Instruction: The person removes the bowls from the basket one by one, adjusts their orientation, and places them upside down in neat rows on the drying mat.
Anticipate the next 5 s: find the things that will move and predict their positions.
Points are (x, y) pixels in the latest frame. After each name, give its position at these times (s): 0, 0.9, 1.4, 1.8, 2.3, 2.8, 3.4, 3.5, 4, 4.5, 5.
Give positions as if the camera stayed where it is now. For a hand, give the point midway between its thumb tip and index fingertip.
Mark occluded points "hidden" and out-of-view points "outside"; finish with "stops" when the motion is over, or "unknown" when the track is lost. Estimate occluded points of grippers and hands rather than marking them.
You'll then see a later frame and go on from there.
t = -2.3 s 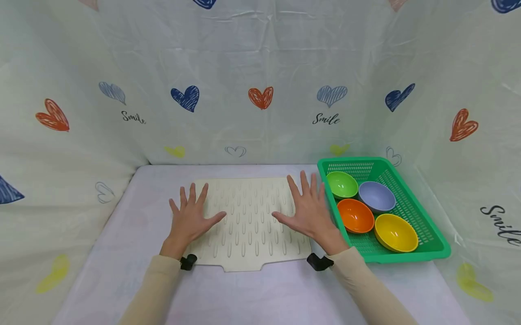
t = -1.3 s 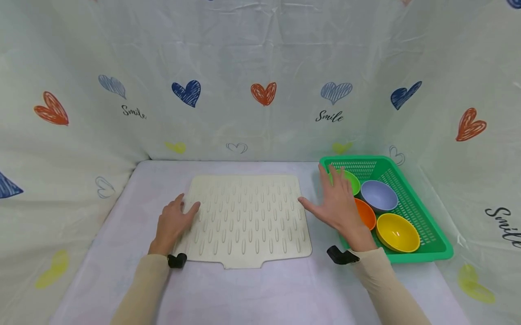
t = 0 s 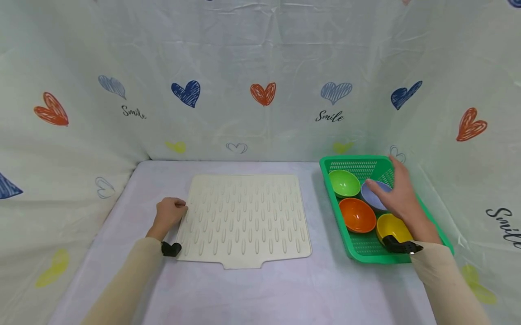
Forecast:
lavender blue bowl: (376, 193) (376, 193) (376, 193) (377, 192) (375, 192) (374, 194) (376, 194) (375, 193) (376, 186) (372, 180) (357, 176)
right hand: (382, 167) (394, 183) (388, 188) (382, 191) (378, 195) (378, 197) (382, 196) (382, 195) (382, 187) (374, 179) (357, 176)

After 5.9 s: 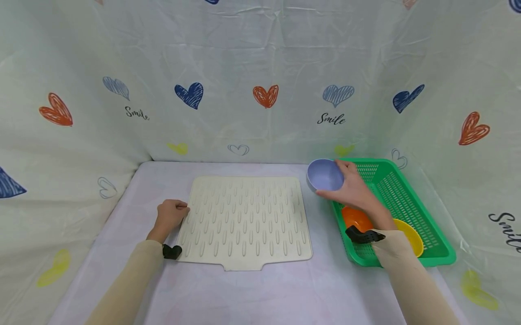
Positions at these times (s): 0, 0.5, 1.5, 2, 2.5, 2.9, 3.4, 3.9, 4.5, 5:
lavender blue bowl: (325, 176) (314, 175) (296, 177) (288, 178) (278, 180) (271, 181) (267, 183) stops
left hand: (182, 210) (183, 210) (182, 208) (196, 192) (227, 176) (244, 177) (253, 182) (255, 184) (254, 184) (252, 178)
right hand: (326, 175) (314, 174) (295, 176) (286, 176) (276, 178) (268, 180) (264, 182) stops

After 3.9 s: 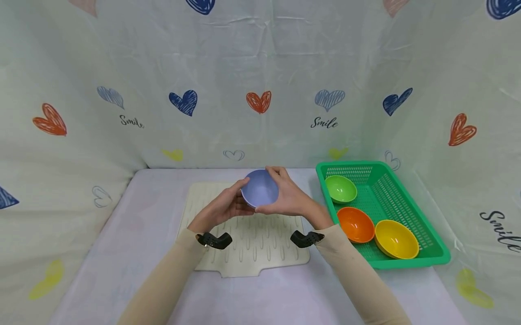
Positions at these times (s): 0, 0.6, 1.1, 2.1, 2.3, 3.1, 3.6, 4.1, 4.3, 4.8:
left hand: (250, 188) (249, 188) (247, 182) (246, 189) (247, 192) (252, 203) (252, 205) (251, 202) stops
right hand: (258, 187) (258, 189) (258, 187) (275, 176) (277, 177) (268, 185) (261, 193) (263, 193) (265, 193) (260, 199)

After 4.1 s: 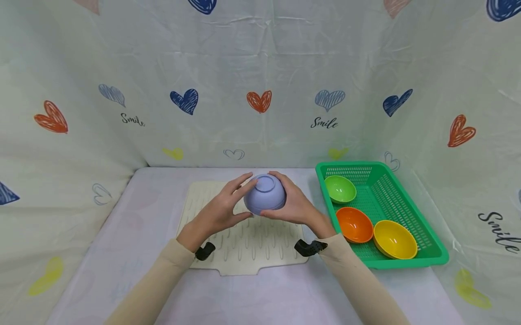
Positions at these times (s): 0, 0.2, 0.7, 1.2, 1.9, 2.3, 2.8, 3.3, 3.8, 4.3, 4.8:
lavender blue bowl: (265, 194) (267, 194) (262, 196) (257, 199) (234, 195) (220, 195) (212, 196) (207, 196) stops
left hand: (250, 201) (247, 200) (247, 199) (247, 202) (223, 198) (210, 197) (201, 198) (197, 199) stops
right hand: (262, 193) (264, 192) (260, 198) (254, 201) (237, 197) (224, 196) (215, 197) (210, 199) (208, 199) stops

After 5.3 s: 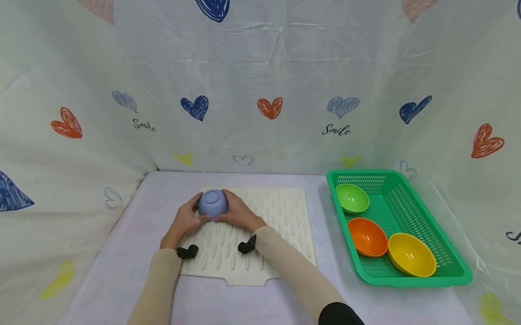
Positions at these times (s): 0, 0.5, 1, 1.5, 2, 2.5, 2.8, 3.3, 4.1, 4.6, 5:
left hand: (201, 205) (199, 204) (199, 204) (199, 200) (208, 201) (225, 205) (235, 207) (252, 210) (278, 227) (290, 234) (294, 235)
right hand: (212, 206) (212, 203) (213, 204) (222, 202) (235, 204) (252, 211) (270, 210) (303, 198) (356, 182) (362, 190) (363, 197)

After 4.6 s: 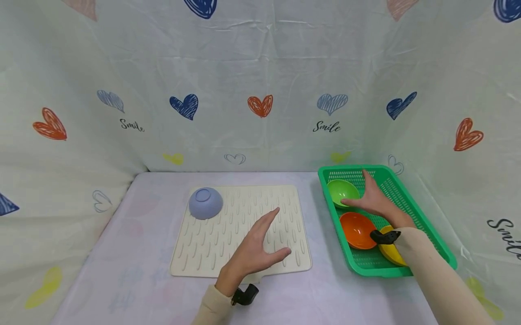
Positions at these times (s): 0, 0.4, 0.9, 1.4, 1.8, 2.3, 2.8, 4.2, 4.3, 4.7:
lime green bowl: (344, 193) (344, 193) (343, 193) (341, 194) (342, 194) (348, 191) (351, 189) (319, 200) (314, 201) (300, 207)
left hand: (283, 231) (287, 231) (286, 231) (287, 232) (286, 233) (287, 232) (284, 230) (279, 203) stops
right hand: (353, 185) (353, 192) (348, 196) (344, 197) (346, 197) (351, 194) (355, 191) (319, 200) (314, 202) (299, 208)

